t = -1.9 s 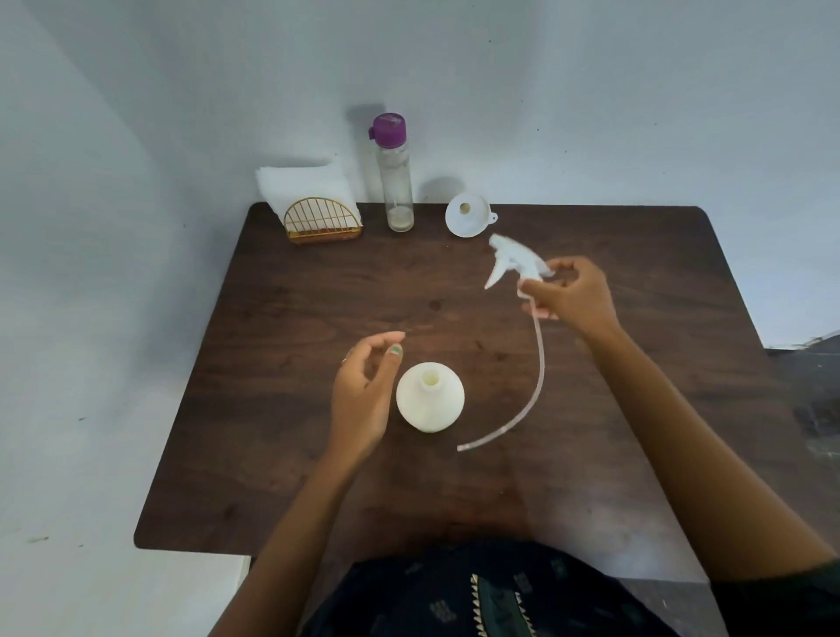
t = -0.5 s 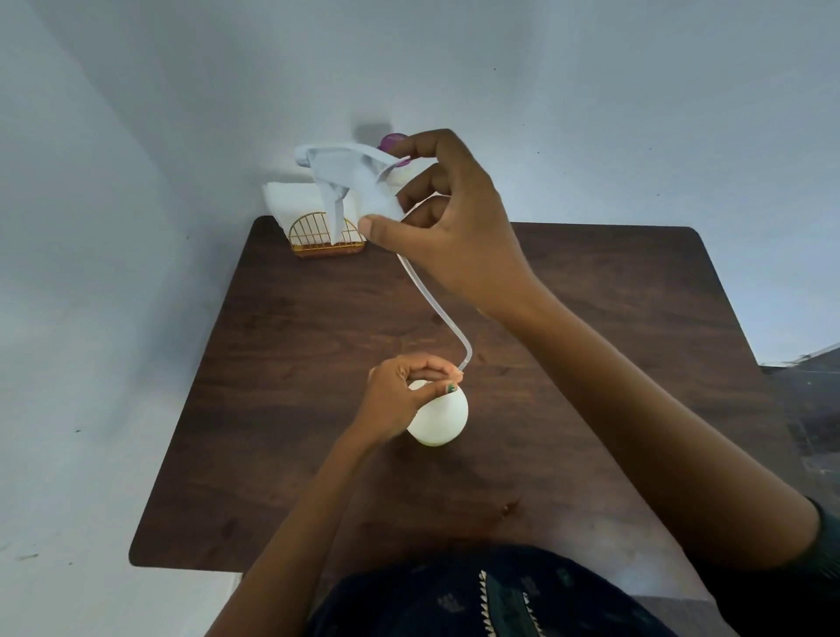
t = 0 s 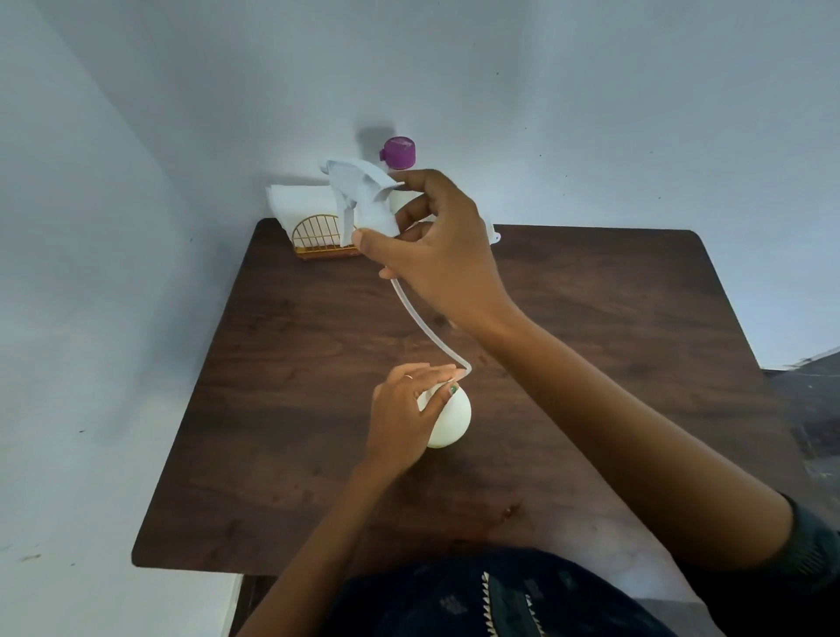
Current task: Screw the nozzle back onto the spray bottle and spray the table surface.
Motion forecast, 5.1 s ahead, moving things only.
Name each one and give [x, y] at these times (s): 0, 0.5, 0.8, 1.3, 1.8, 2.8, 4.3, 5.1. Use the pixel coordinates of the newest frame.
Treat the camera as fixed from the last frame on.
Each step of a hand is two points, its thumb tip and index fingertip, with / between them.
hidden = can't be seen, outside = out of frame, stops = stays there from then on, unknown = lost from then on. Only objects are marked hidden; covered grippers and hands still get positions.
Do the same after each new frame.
white trigger spray nozzle with tube: [364, 194] [401, 210] [426, 293] [447, 362] [444, 369] [446, 373] [447, 374] [458, 377]
left hand: [454, 381]/[462, 369] [446, 385]/[450, 359] [454, 392]/[442, 372] [452, 395]/[439, 380] [443, 400]/[433, 380] [446, 401]/[441, 379] [443, 401]/[434, 380] [456, 400]/[444, 395]
right hand: [359, 229]/[390, 175] [379, 244]/[404, 201] [422, 331]/[428, 297] [437, 391]/[435, 370] [420, 400]/[449, 379] [432, 399]/[443, 386] [420, 399]/[449, 382] [424, 399]/[482, 368]

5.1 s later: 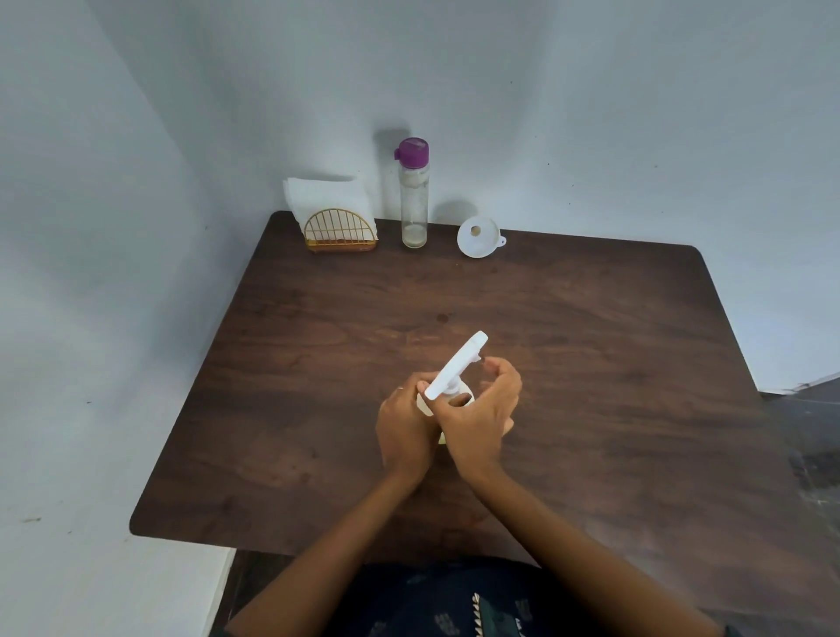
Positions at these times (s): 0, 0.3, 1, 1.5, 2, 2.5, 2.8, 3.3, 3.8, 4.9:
white trigger spray nozzle with tube: [457, 366] [473, 374] [435, 376] [556, 397] [595, 398] [522, 306] [510, 254] [551, 202] [556, 177] [553, 176]
translucent spray bottle with yellow liquid: [444, 414] [449, 431] [477, 483] [587, 516] [606, 506] [517, 390] [490, 331] [536, 257] [536, 231] [538, 232]
left hand: [454, 388]/[442, 384] [467, 419]/[454, 402] [482, 456]/[468, 452] [611, 489]/[577, 478] [636, 489]/[591, 467] [548, 380]/[499, 358] [517, 329]/[479, 302] [548, 266]/[521, 233] [557, 252]/[524, 217] [357, 285]/[362, 265]
right hand: [423, 386]/[480, 360] [446, 360]/[451, 353] [411, 357]/[409, 393] [534, 376]/[528, 426] [560, 404]/[551, 413] [517, 350]/[523, 325] [495, 288]/[507, 272] [539, 222]/[547, 218] [545, 203]/[551, 196] [380, 279]/[373, 262]

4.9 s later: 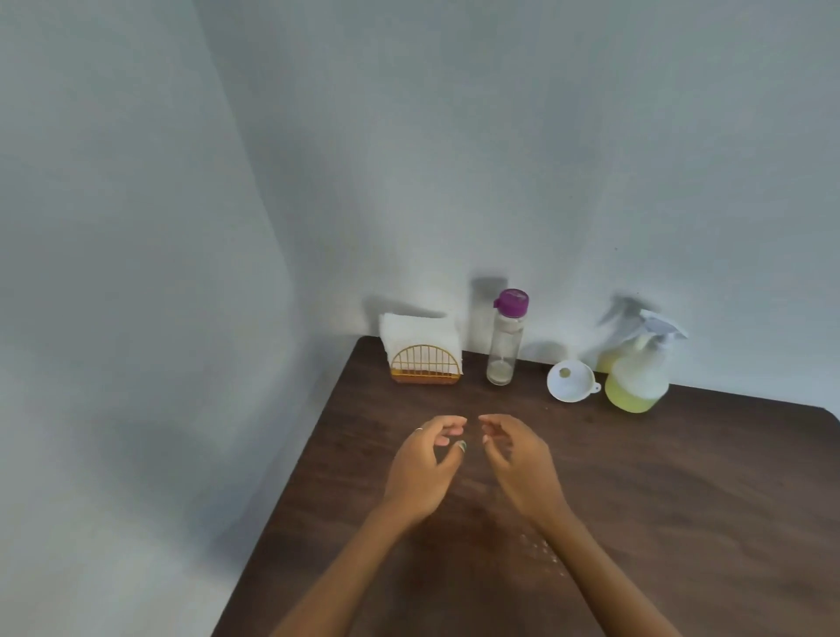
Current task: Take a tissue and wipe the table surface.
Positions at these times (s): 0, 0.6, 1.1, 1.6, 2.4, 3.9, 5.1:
white paper tissue: hidden hidden hidden hidden [396, 337] [414, 327] [428, 310]
left hand: [461, 443]/[468, 421] [382, 345]/[384, 335] [391, 331]/[385, 326] [390, 330]/[386, 316] [380, 329]/[382, 328] [395, 324]/[399, 333] [401, 339]/[393, 330]
right hand: [486, 438]/[478, 418] [425, 361]/[424, 350] [420, 348]/[421, 331] [410, 325]/[411, 318] [390, 318]/[390, 322] [425, 323]/[423, 303] [443, 275]/[438, 269]

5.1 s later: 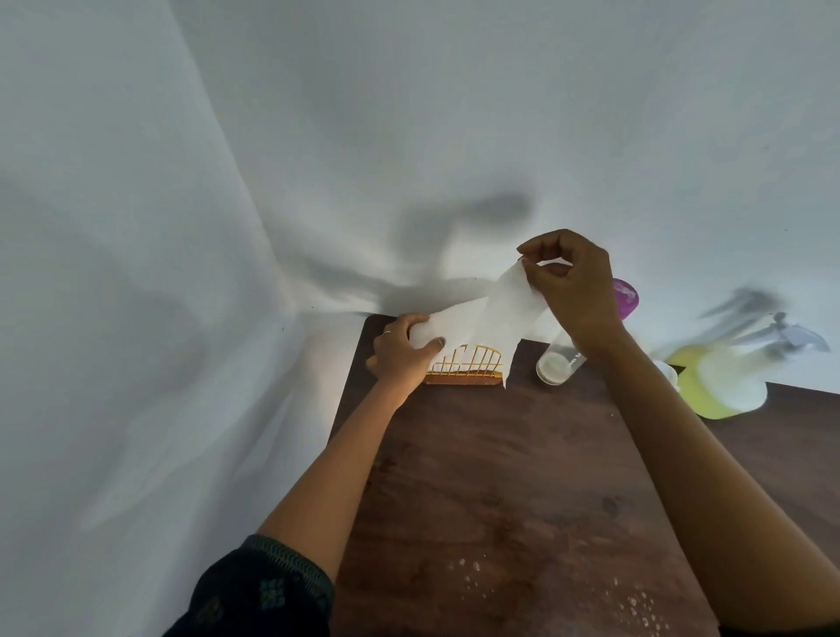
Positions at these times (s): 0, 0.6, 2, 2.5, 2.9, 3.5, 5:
white paper tissue: [505, 315] [564, 382] outside outside [603, 628] [576, 626] [534, 422]
left hand: [442, 335]/[426, 318] [557, 399]/[529, 347] [578, 602]/[600, 596] outside/[652, 583] outside/[572, 612] [564, 604]/[555, 596] outside/[318, 614]
right hand: [529, 261]/[523, 252] [561, 306]/[548, 294] [728, 635]/outside outside outside/[606, 610] [650, 582]/[608, 548] [532, 449]/[529, 405]

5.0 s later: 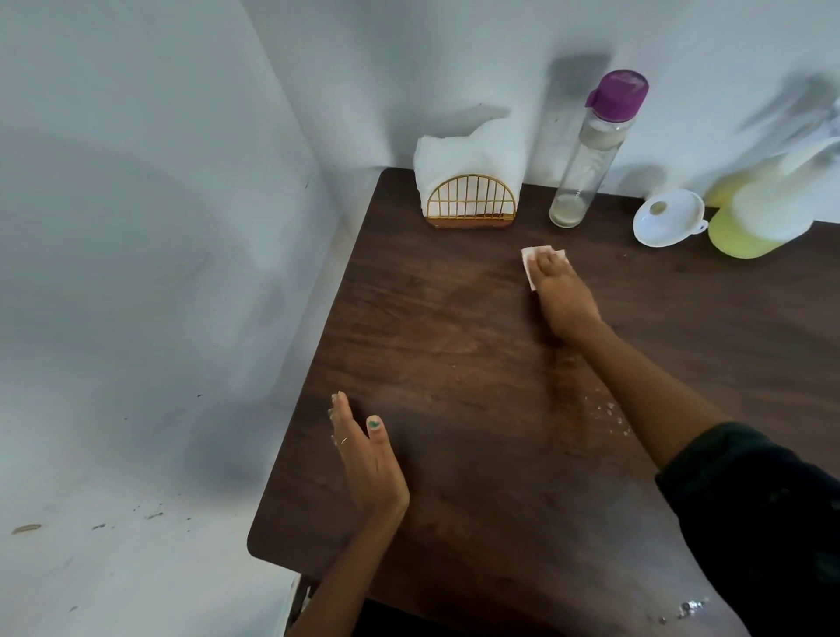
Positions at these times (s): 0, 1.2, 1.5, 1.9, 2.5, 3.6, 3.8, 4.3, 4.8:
white paper tissue: [542, 264] [448, 419] [600, 300] [491, 422] [487, 499] [697, 380] [560, 478] [612, 481] [591, 479]
left hand: [367, 416]/[337, 392] [410, 452]/[372, 420] [417, 454]/[382, 426] [443, 461]/[404, 428] [466, 458]/[429, 431] [486, 472]/[445, 434] [487, 472]/[446, 434] [577, 457]/[586, 453] [574, 456]/[573, 460]
right hand: [538, 288]/[539, 248] [474, 442]/[446, 421] [589, 330]/[583, 296] [516, 445]/[491, 427] [511, 515]/[481, 495] [712, 423]/[708, 382] [582, 531]/[555, 492] [626, 498]/[597, 458] [593, 473]/[605, 465]

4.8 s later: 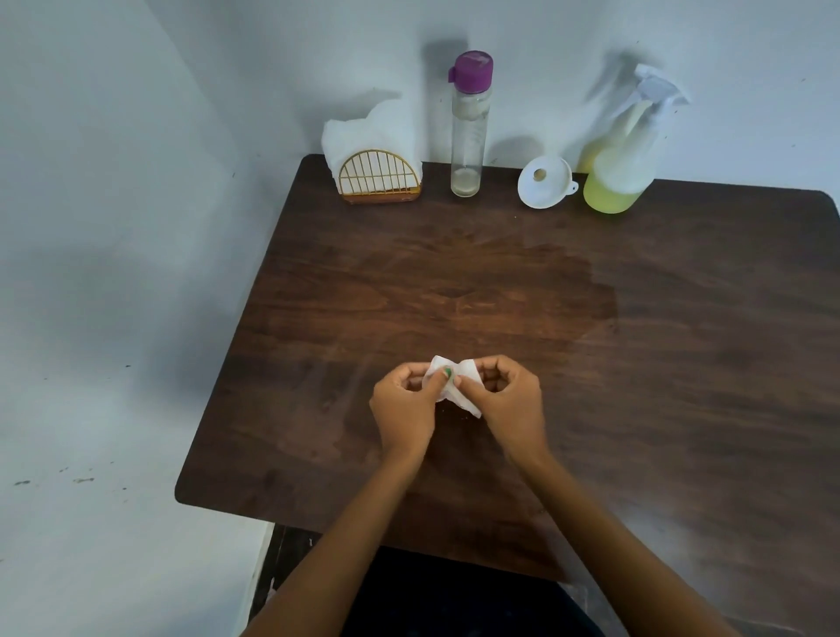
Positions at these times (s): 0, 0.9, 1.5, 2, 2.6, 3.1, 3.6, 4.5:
white paper tissue: [455, 384] [440, 367] [455, 264] [339, 311] [358, 398] [440, 330] [617, 290] [473, 491]
left hand: [444, 368]/[441, 370] [444, 363]/[428, 336] [340, 374]/[327, 353] [273, 376]/[264, 365] [297, 379]/[298, 375] [336, 391]/[324, 377] [357, 420]/[344, 399] [399, 453]/[381, 427]
right hand: [456, 377]/[464, 369] [438, 357]/[431, 360] [435, 277]/[452, 260] [331, 362]/[335, 317] [371, 466]/[361, 396] [422, 397]/[439, 332] [577, 308]/[614, 284] [459, 585]/[470, 487]

